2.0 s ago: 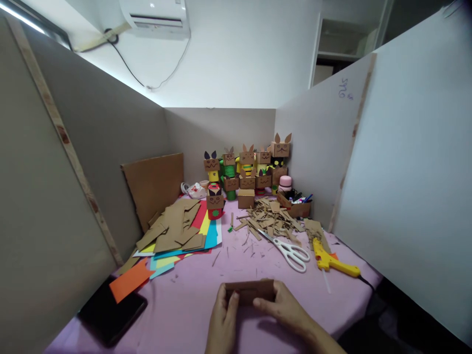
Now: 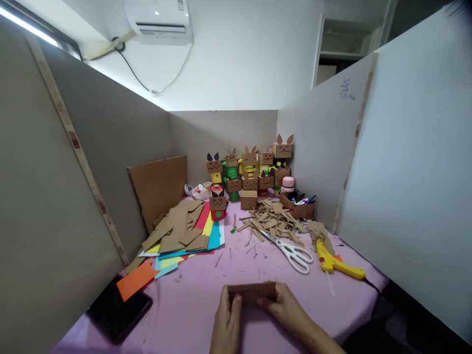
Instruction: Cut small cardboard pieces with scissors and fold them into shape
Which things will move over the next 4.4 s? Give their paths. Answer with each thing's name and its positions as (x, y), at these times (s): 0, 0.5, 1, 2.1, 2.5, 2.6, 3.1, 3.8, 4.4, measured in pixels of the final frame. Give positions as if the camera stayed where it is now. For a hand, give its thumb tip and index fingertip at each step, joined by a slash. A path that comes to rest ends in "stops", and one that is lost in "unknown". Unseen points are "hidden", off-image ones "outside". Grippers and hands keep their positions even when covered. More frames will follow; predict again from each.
left hand: (239, 293)/(236, 280) (241, 295)/(238, 282) (239, 293)/(241, 283) stops
right hand: (258, 304)/(248, 289) (258, 303)/(247, 287) (259, 305)/(247, 289) (263, 306)/(252, 304) (264, 307)/(252, 301) (264, 307)/(251, 300) (264, 307)/(253, 304) (264, 307)/(247, 294) (259, 309)/(248, 296)

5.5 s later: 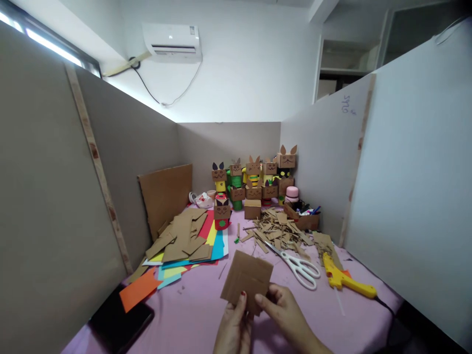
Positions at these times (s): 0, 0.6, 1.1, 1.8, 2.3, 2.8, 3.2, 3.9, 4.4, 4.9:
small brown cardboard piece: (247, 281) (247, 248) (245, 250) (247, 255) (240, 249) (240, 251) (250, 257) (249, 251) (243, 249) (234, 246)
left hand: (249, 291)/(248, 285) (247, 255)/(247, 249) (246, 252)/(249, 250) (247, 260)/(252, 259) (241, 251)/(242, 248) (243, 253)/(239, 250) (252, 262)/(253, 259) (250, 256)/(253, 254) (244, 253)/(241, 246) (233, 252)/(229, 245)
right hand: (257, 298)/(252, 298) (256, 255)/(251, 258) (264, 246)/(257, 257) (252, 266)/(253, 268) (255, 263)/(252, 265) (253, 267)/(249, 269) (257, 258)/(252, 256) (256, 254)/(254, 254) (259, 250)/(257, 253) (300, 271)/(291, 257)

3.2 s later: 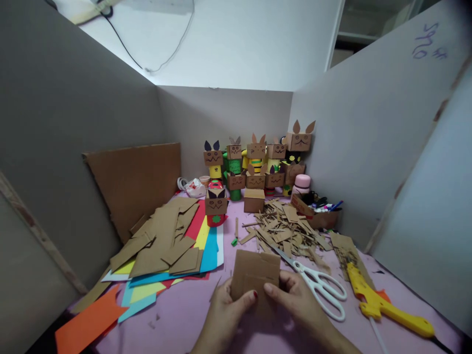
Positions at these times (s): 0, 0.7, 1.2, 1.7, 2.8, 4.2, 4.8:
small brown cardboard piece: (255, 281) (253, 268) (243, 265) (230, 259) (218, 253) (229, 257) (232, 259)
white-handled scissors: (305, 273) (305, 273) (305, 273) (299, 270) (265, 281) (269, 285) (270, 285)
left hand: (259, 292)/(258, 281) (255, 279)/(258, 271) (245, 273)/(240, 258) (229, 269)/(223, 255) (210, 261)/(204, 246) (223, 266)/(219, 247) (225, 268)/(225, 255)
right hand: (266, 286)/(257, 279) (263, 275)/(258, 271) (268, 268)/(263, 269) (318, 290)/(305, 268) (268, 306)/(257, 271) (271, 309)/(261, 271) (272, 309)/(262, 270)

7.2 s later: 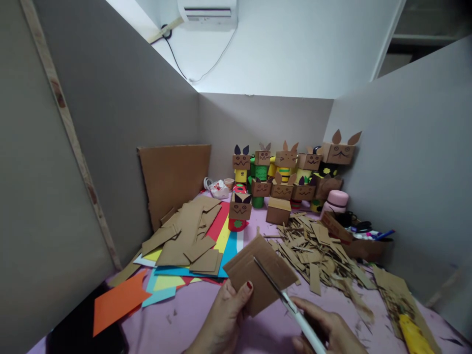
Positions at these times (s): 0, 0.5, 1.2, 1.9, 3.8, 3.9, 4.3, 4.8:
small brown cardboard piece: (260, 274) (261, 275) (262, 277) (262, 293) (287, 328) (290, 314) (285, 306) (244, 266)
white-handled scissors: (294, 310) (293, 308) (294, 309) (295, 311) (308, 296) (322, 286) (322, 289) (305, 304)
left hand: (250, 281)/(245, 256) (255, 282)/(252, 259) (257, 285)/(258, 264) (262, 291)/(264, 271) (287, 345)/(291, 320) (286, 342)/(287, 304) (284, 313)/(292, 296) (240, 271)/(239, 262)
right hand: (292, 342)/(281, 305) (292, 338)/(281, 302) (293, 336)/(280, 304) (286, 332)/(278, 305) (296, 321)/(292, 289) (302, 308)/(300, 281) (299, 304)/(300, 274) (300, 323)/(292, 287)

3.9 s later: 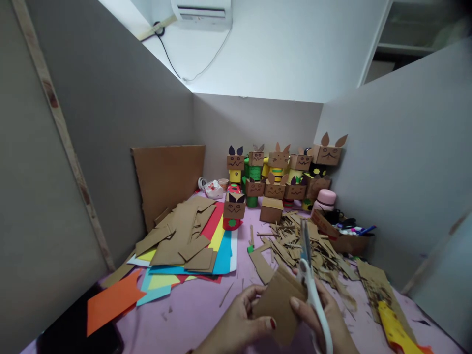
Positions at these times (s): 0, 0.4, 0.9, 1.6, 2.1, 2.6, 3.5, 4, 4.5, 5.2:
small brown cardboard piece: (280, 305) (276, 298) (238, 263) (251, 273) (251, 274) (250, 275) (251, 284) (259, 294) (276, 323) (256, 286)
white-handled scissors: (309, 278) (309, 281) (294, 296) (286, 302) (287, 304) (287, 305) (289, 299) (299, 284) (297, 292) (304, 289)
left hand: (276, 330)/(278, 296) (274, 304)/(283, 289) (233, 267)/(233, 259) (246, 275)/(247, 267) (245, 277)/(247, 274) (245, 277)/(249, 267) (251, 281)/(256, 266) (264, 295)/(270, 281) (281, 324)/(287, 319) (260, 287)/(264, 274)
right hand: (291, 299)/(290, 275) (288, 295)/(290, 269) (289, 313)/(283, 281) (286, 329)/(274, 290) (286, 329)/(276, 297) (285, 332)/(277, 305) (285, 319)/(277, 292) (288, 304)/(284, 279) (283, 315)/(282, 280) (291, 302)/(289, 271)

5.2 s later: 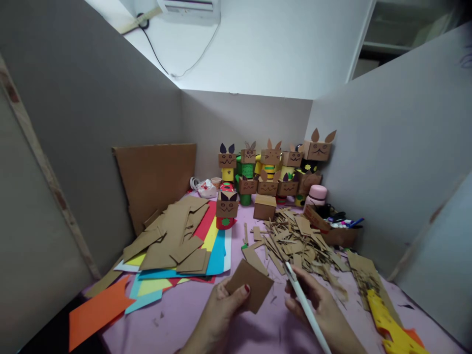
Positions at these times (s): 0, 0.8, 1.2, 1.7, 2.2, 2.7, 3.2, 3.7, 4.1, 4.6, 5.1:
small brown cardboard piece: (249, 285) (241, 280) (243, 281) (243, 283) (242, 281) (258, 291) (263, 302) (238, 274) (243, 279) stops
white-handled scissors: (296, 285) (288, 297) (288, 298) (288, 299) (290, 288) (287, 284) (292, 277) (277, 297) stops
left hand: (253, 286)/(257, 273) (244, 282)/(248, 275) (245, 283)/(250, 275) (243, 284)/(247, 275) (243, 282)/(246, 274) (260, 290)/(266, 277) (271, 310)/(276, 290) (239, 277)/(236, 258) (247, 282)/(247, 268) (246, 281)/(245, 260) (245, 282)/(242, 259)
right hand: (284, 298)/(282, 268) (291, 321)/(279, 283) (291, 321)/(278, 288) (290, 318)/(278, 290) (285, 310)/(279, 283) (271, 302)/(273, 272) (278, 294)/(277, 267) (277, 330)/(268, 291) (278, 325)/(266, 291) (277, 328)/(265, 293) (277, 325)/(264, 301)

